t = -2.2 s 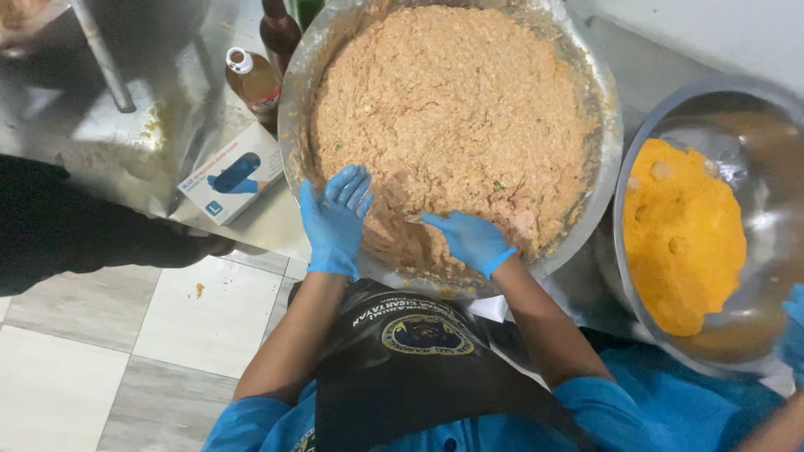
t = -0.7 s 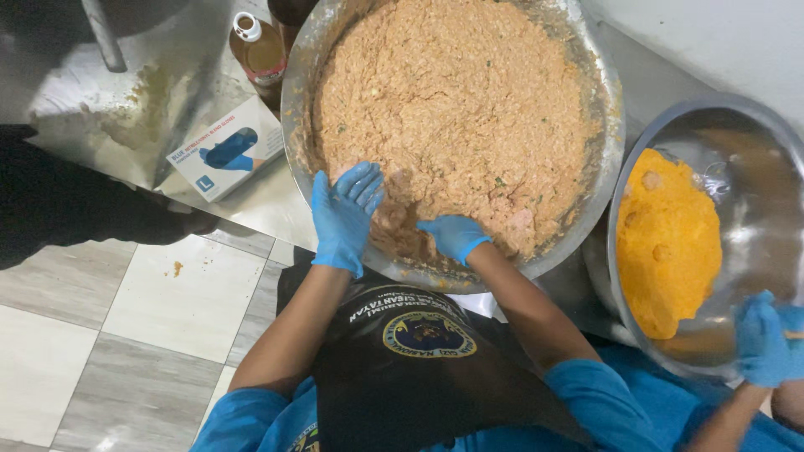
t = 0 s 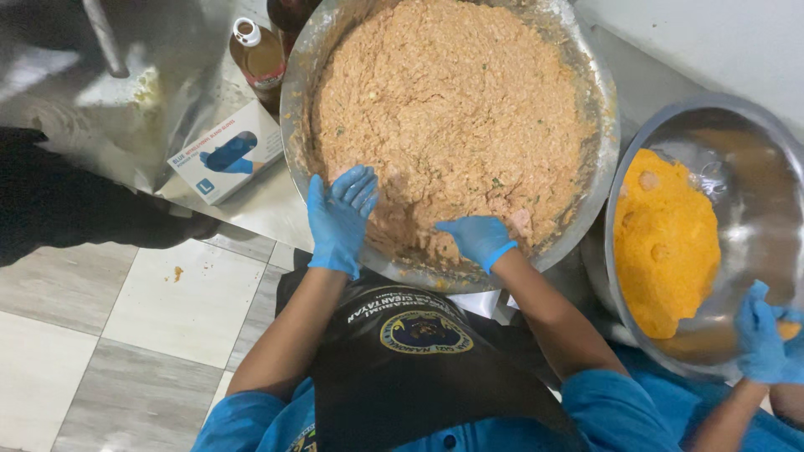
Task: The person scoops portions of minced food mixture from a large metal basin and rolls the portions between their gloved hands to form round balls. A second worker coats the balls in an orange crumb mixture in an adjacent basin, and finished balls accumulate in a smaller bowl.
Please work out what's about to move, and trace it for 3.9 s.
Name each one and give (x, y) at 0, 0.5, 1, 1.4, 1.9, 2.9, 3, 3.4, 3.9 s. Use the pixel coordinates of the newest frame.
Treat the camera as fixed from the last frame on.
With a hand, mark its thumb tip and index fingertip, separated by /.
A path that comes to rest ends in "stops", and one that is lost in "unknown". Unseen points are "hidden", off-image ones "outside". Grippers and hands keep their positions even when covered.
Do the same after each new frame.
small metal spoon: (430, 230) (427, 228) (424, 235) (437, 231) (426, 229) (443, 244) (444, 249) (448, 230) (432, 210)
ball of minced mixture: hidden hidden hidden hidden hidden (434, 252) (434, 255) (432, 227) (417, 212)
left hand: (314, 177)/(359, 170) (319, 176)/(363, 170) (324, 174)/(369, 169) (321, 174)/(365, 170) (327, 176)/(370, 172) (329, 175)/(371, 171) (330, 175)/(373, 171) (351, 178)/(390, 177) (388, 178)/(433, 184)
right hand: (454, 235)/(435, 228) (453, 236)/(431, 230) (454, 240)/(429, 235) (468, 237)/(441, 228) (452, 234)/(430, 229) (460, 252)/(444, 247) (455, 253)/(444, 251) (460, 234)/(447, 231) (455, 236)/(441, 213)

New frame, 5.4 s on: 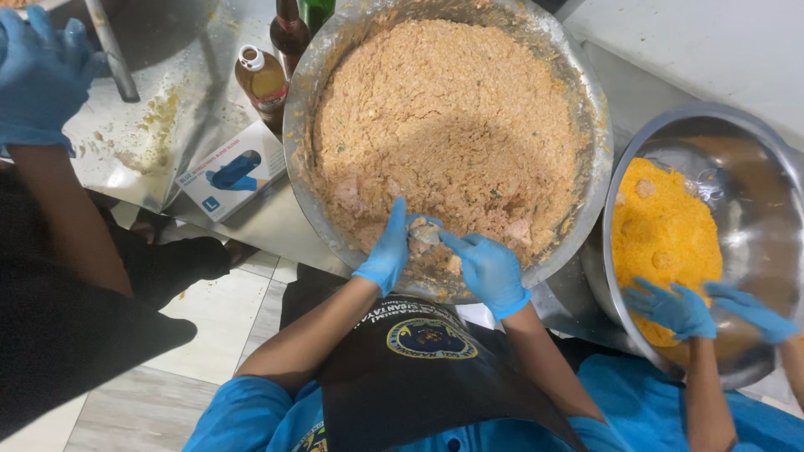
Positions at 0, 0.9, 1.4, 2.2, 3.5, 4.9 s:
small metal spoon: (430, 235) (461, 189) (421, 231) (422, 218) (423, 232) (422, 224)
ball of minced mixture: (420, 239) (403, 232) (403, 221) stops
left hand: (400, 202)/(435, 223) (398, 210)/(420, 190) (370, 194)/(409, 182) stops
right hand: (465, 254)/(442, 233) (486, 214)/(480, 200) (435, 247)/(430, 236) (450, 246)/(439, 226) (439, 252)/(433, 234) (438, 247)/(430, 229)

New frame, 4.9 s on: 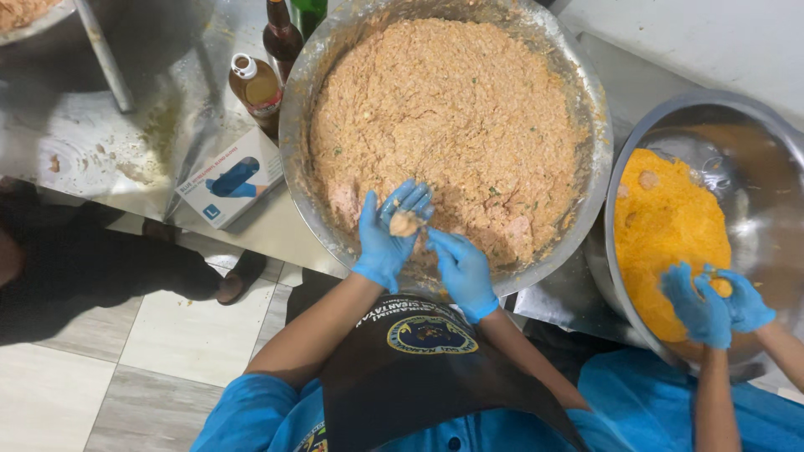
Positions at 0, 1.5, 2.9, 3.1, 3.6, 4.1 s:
small metal spoon: (421, 225) (624, 242) (410, 221) (406, 216) (400, 224) (419, 247)
ball of minced mixture: (403, 223) (632, 227) (651, 260) stops
left hand: (370, 192)/(412, 183) (375, 193)/(411, 194) (287, 193)/(338, 169) (283, 199)/(335, 175) (291, 205)/(342, 181) (296, 204)/(347, 180)
right hand: (438, 247)/(430, 230) (622, 252)/(617, 241) (440, 232)/(419, 219) (432, 226)/(413, 215) (421, 228)/(399, 222) (441, 251)/(421, 243)

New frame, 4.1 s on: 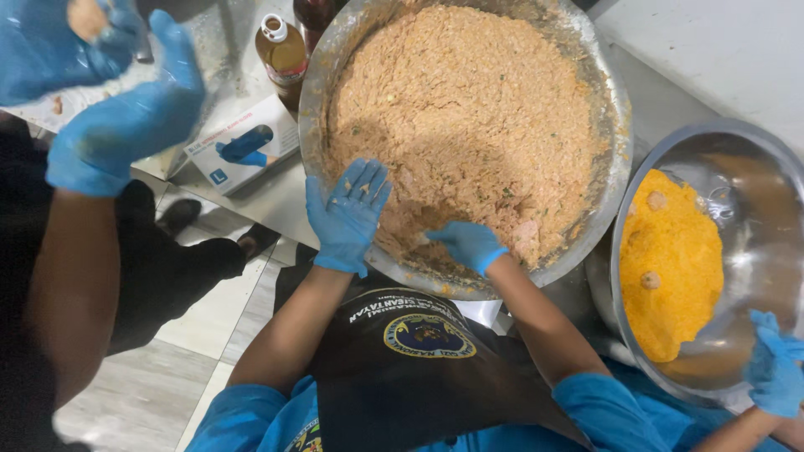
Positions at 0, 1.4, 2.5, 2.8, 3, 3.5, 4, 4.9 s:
small metal spoon: (423, 237) (429, 243) (441, 231) (446, 246) (446, 251) (437, 239) (447, 243) (448, 237)
left hand: (309, 178)/(362, 161) (323, 180)/(377, 167) (322, 175)/(374, 164) (322, 175)/(374, 163) (323, 175)/(374, 164) (329, 173)/(381, 165) (327, 174)/(380, 164) (356, 172)/(398, 171)
right hand: (445, 244)/(425, 234) (448, 244)/(434, 238) (455, 235)/(444, 227) (462, 247)/(444, 242) (463, 253)/(450, 247) (456, 243)/(441, 236) (462, 246)/(446, 239) (459, 243)/(447, 239)

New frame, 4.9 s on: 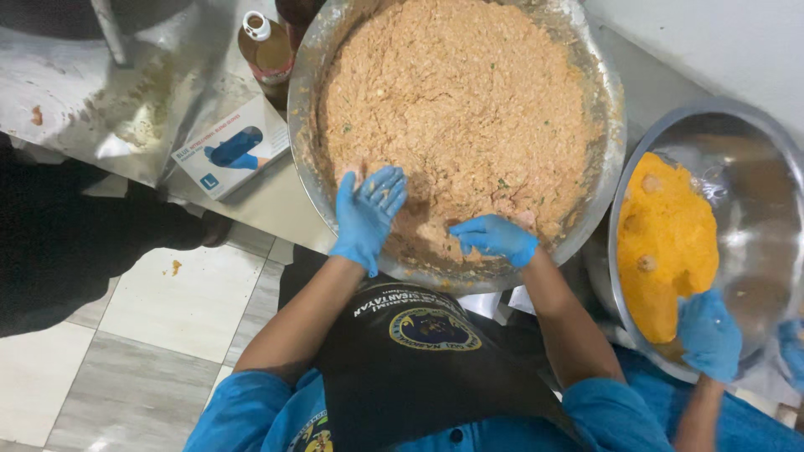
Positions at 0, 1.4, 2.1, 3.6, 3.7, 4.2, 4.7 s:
small metal spoon: (446, 232) (436, 204) (424, 215) (437, 210) (429, 215) (433, 208) (439, 205)
ball of minced mixture: (431, 232) (422, 197) (414, 212) (413, 203) stops
left hand: (348, 171)/(391, 168) (389, 163)/(429, 156) (396, 168)/(429, 174) (392, 169)/(429, 169) (391, 172)/(428, 167) (389, 167)/(429, 168) (387, 165)/(429, 162)
right hand: (457, 238)/(445, 234) (446, 225)/(442, 206) (456, 241)/(443, 218) (448, 235)/(444, 216) (439, 239)/(432, 224) (458, 239)/(447, 215) (452, 235)/(448, 215)

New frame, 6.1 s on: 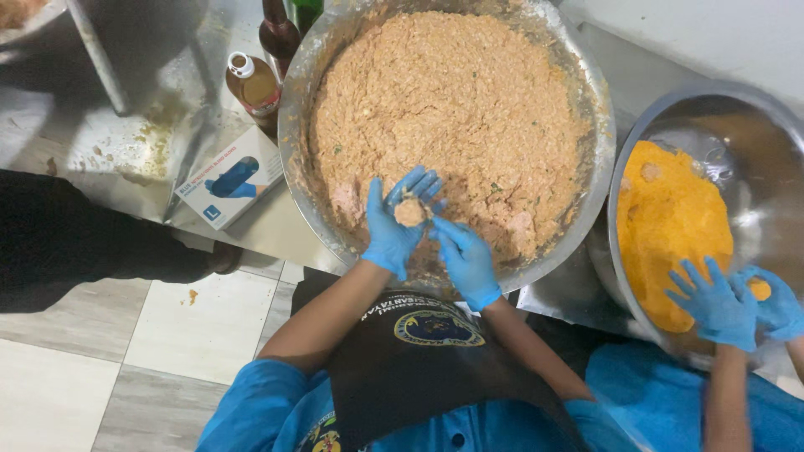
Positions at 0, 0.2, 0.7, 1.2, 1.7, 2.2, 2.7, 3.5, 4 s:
small metal spoon: (425, 210) (435, 208) (422, 231) (437, 212) (425, 241) (557, 223) (656, 260) (418, 227) (409, 210)
ball of minced mixture: (410, 212) (408, 215) (411, 216) (413, 218) (415, 229) (558, 208) (651, 252) stops
left hand: (376, 179)/(420, 169) (379, 179)/(416, 177) (383, 179)/(422, 168) (385, 181)/(421, 177) (383, 183)/(426, 182) (369, 187)/(408, 192) (378, 190)/(414, 196) (337, 188)/(383, 180) (307, 195)/(353, 179)
right hand: (443, 236)/(436, 218) (459, 235)/(451, 218) (431, 246)/(425, 233) (458, 241)/(451, 225) (438, 251)/(429, 242) (560, 246)/(553, 232) (656, 260)/(660, 250) (443, 240)/(421, 225) (432, 218)/(410, 207)

